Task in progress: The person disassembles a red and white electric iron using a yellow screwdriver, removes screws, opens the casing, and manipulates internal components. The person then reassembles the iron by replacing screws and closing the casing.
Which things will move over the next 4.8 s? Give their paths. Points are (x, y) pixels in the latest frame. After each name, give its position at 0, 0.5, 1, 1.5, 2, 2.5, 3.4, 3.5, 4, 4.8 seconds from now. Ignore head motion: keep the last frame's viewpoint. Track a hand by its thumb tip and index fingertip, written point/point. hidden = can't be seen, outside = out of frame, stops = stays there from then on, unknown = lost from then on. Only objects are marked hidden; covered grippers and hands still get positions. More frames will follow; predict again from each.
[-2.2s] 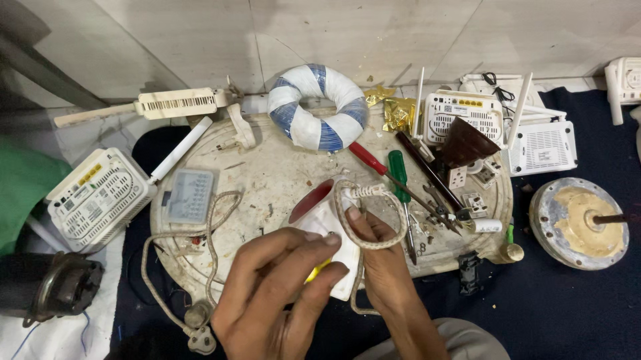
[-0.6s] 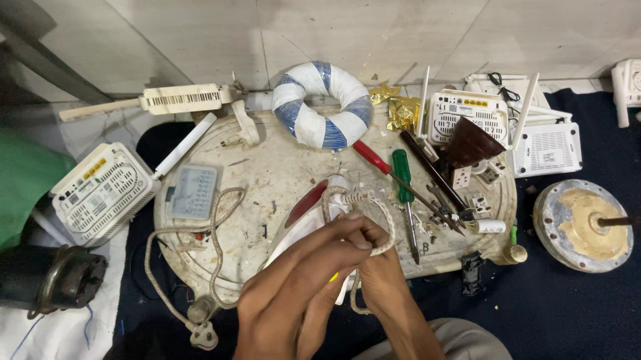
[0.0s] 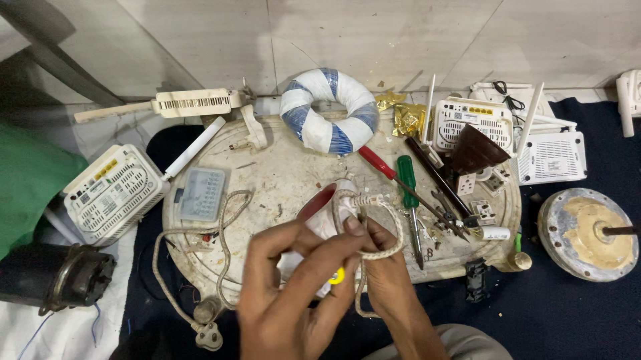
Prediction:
red and white electric iron: (322, 226) (327, 233) (335, 226) (327, 208) (330, 211) (337, 215) (344, 228) (345, 222) (331, 222) (308, 223)
yellow screwdriver: (337, 275) (319, 260) hidden hidden hidden hidden hidden hidden hidden hidden
left hand: (361, 263)/(358, 233) (331, 268)/(305, 256) (320, 279)/(315, 252) (322, 289)/(321, 270) (316, 280)/(314, 280) (321, 265)/(317, 256) (324, 253)/(320, 248) (329, 255)/(327, 247) (332, 267)/(336, 246) (329, 285)/(328, 268)
right hand: (355, 226)/(341, 220) (349, 219)/(334, 217) (362, 210)/(345, 207) (356, 209)/(341, 218) (354, 210)/(337, 213) (353, 209)/(334, 214) (353, 209)/(337, 212) (356, 207)/(341, 214) (336, 230)/(339, 211) (349, 216)/(334, 222)

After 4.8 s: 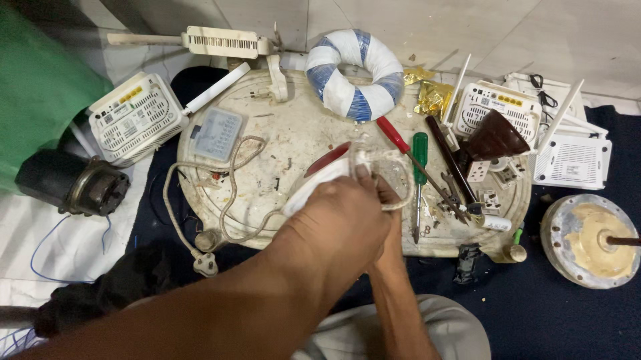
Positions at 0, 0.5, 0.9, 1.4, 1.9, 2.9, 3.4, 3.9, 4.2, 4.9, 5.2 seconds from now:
red and white electric iron: (322, 176) (351, 180) (328, 177) (349, 176) (332, 172) (332, 165) (339, 154) (345, 170) (335, 162) (347, 175) (334, 172)
left hand: (333, 231)/(335, 217) (336, 187)/(330, 191) (360, 224)/(357, 202) (342, 189)/(335, 177) (345, 243)/(346, 234) (329, 241)/(333, 227) (358, 192)/(348, 205) (330, 193)/(327, 200) (339, 233)/(338, 226) (342, 198)/(333, 199) (331, 243)/(332, 236)
right hand: (363, 175)/(348, 179) (372, 171)/(359, 164) (364, 179)/(353, 171) (370, 171)/(354, 168) (379, 167)/(363, 183) (367, 169)/(355, 170) (367, 168)/(354, 162) (373, 163)/(358, 158) (363, 166)/(350, 171) (367, 170)/(351, 170) (366, 171)/(350, 177)

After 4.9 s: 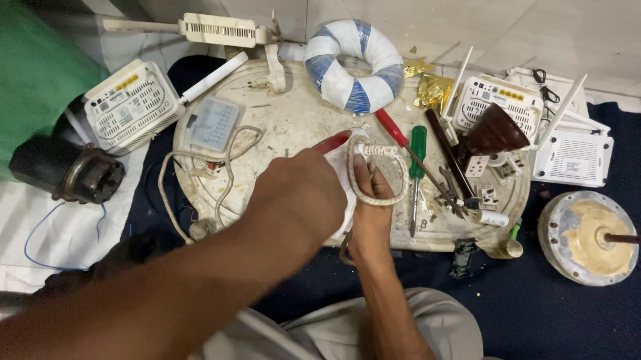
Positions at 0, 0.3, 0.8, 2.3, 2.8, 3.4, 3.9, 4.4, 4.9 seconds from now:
red and white electric iron: (340, 165) (328, 162) (332, 153) (345, 161) (344, 155) (342, 153) (353, 143) (341, 174) (348, 136)
left hand: (333, 187)/(325, 188) (323, 233)/(324, 226) (321, 216)/(316, 211) (343, 215)/(340, 196) (369, 195)/(365, 185) (370, 207)/(375, 193) (366, 170)/(367, 160) (361, 233)/(361, 210) (366, 185)/(363, 170)
right hand: (360, 159)/(345, 160) (360, 161)/(345, 167) (354, 160)/(339, 167) (380, 162)/(363, 167) (384, 168)/(365, 169) (382, 170)/(363, 160) (377, 166)/(363, 157) (371, 188)/(360, 178) (370, 170)/(359, 159)

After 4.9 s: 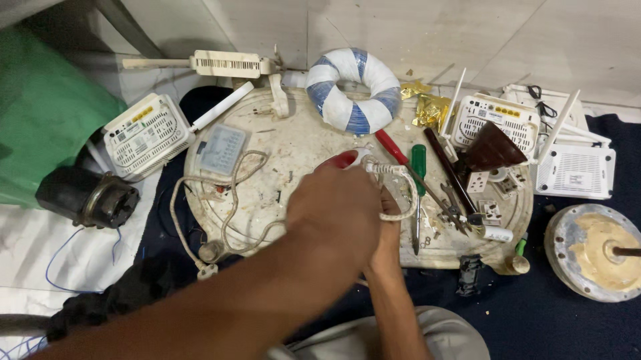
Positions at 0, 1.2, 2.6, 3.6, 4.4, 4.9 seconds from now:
red and white electric iron: (346, 162) (332, 179) (347, 178) (346, 209) (344, 206) (341, 191)
yellow screwdriver: hidden hidden hidden (325, 223) (290, 208) (287, 199)
left hand: (361, 207)/(359, 193) (349, 250)/(340, 225) (360, 236)/(366, 224) (316, 239)/(305, 233) (304, 209)/(305, 188) (305, 195)/(298, 169)
right hand: (367, 193)/(357, 183) (368, 187)/(350, 198) (385, 192)/(364, 195) (374, 191)/(359, 192) (392, 190)/(371, 186) (361, 217)/(359, 188)

